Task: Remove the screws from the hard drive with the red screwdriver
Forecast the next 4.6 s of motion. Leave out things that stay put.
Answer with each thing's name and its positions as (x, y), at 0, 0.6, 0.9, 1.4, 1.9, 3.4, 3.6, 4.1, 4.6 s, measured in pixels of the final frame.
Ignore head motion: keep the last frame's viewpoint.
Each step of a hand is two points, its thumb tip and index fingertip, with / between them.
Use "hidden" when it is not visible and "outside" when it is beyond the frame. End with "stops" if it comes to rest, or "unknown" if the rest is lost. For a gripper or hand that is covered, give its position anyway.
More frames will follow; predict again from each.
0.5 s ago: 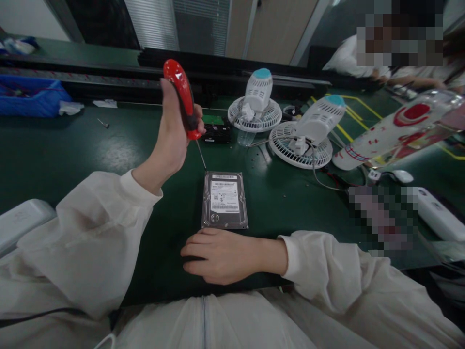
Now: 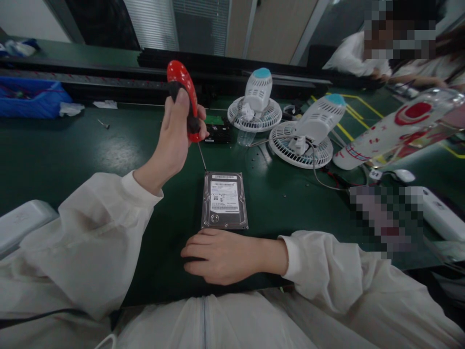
red and black screwdriver: (188, 111) (198, 111) (189, 112) (190, 113) (194, 112) (198, 112) (207, 111) (203, 110) (208, 110)
left hand: (174, 74)/(199, 104) (172, 79)/(207, 99) (177, 81)/(201, 105) (138, 68)/(199, 106) (151, 71)/(205, 100) (212, 118)/(209, 115) (211, 118)/(213, 115) (210, 117)/(212, 119) (197, 100)/(216, 117)

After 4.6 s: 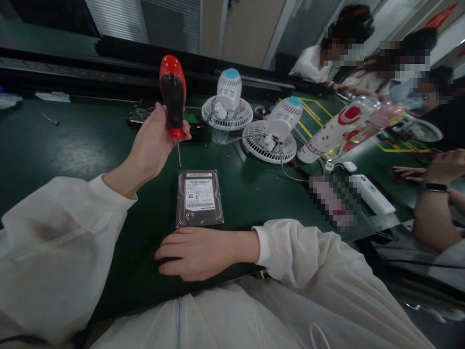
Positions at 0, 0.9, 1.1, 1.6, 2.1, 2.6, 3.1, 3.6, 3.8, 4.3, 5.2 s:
red and black screwdriver: (174, 105) (174, 103) (173, 103) (175, 104) (175, 103) (166, 101) (156, 103) (157, 103) (161, 103) (158, 100) (150, 102)
left hand: (161, 93)/(183, 112) (182, 114)/(180, 120) (165, 98)/(184, 116) (166, 99)/(185, 117) (173, 106)/(185, 117) (172, 105)/(178, 112) (159, 103)/(172, 108) (160, 101)/(168, 103) (167, 102)/(173, 101) (140, 82)/(157, 92) (137, 67)/(157, 90)

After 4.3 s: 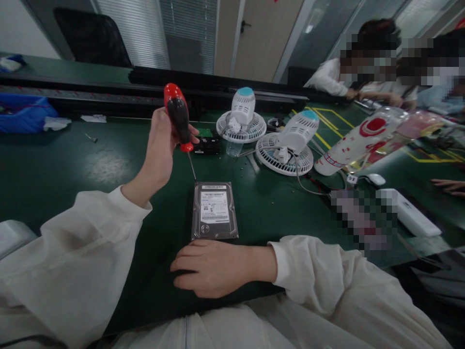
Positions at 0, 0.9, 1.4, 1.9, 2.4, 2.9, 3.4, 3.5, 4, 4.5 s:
red and black screwdriver: (182, 124) (175, 126) (171, 127) (179, 128) (173, 128) stops
left hand: (169, 111)/(180, 116) (167, 100)/(181, 115) (152, 102)/(182, 120) (150, 102)/(189, 116) (153, 96)/(185, 133) (147, 96)/(182, 129) (136, 97)/(191, 123) (142, 96)/(185, 122) (154, 98)/(188, 133) (145, 98)/(187, 134)

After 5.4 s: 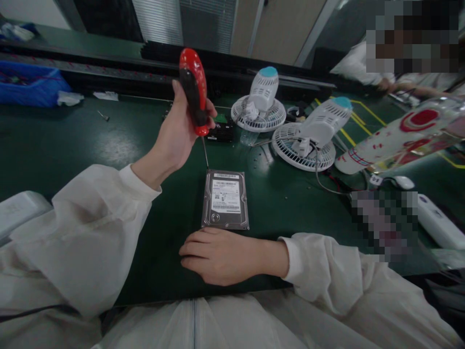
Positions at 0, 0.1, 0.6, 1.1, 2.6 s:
left hand: (174, 68)/(207, 101) (168, 64)/(206, 103) (171, 63)/(207, 106) (168, 63)/(215, 112) (203, 90)/(214, 120)

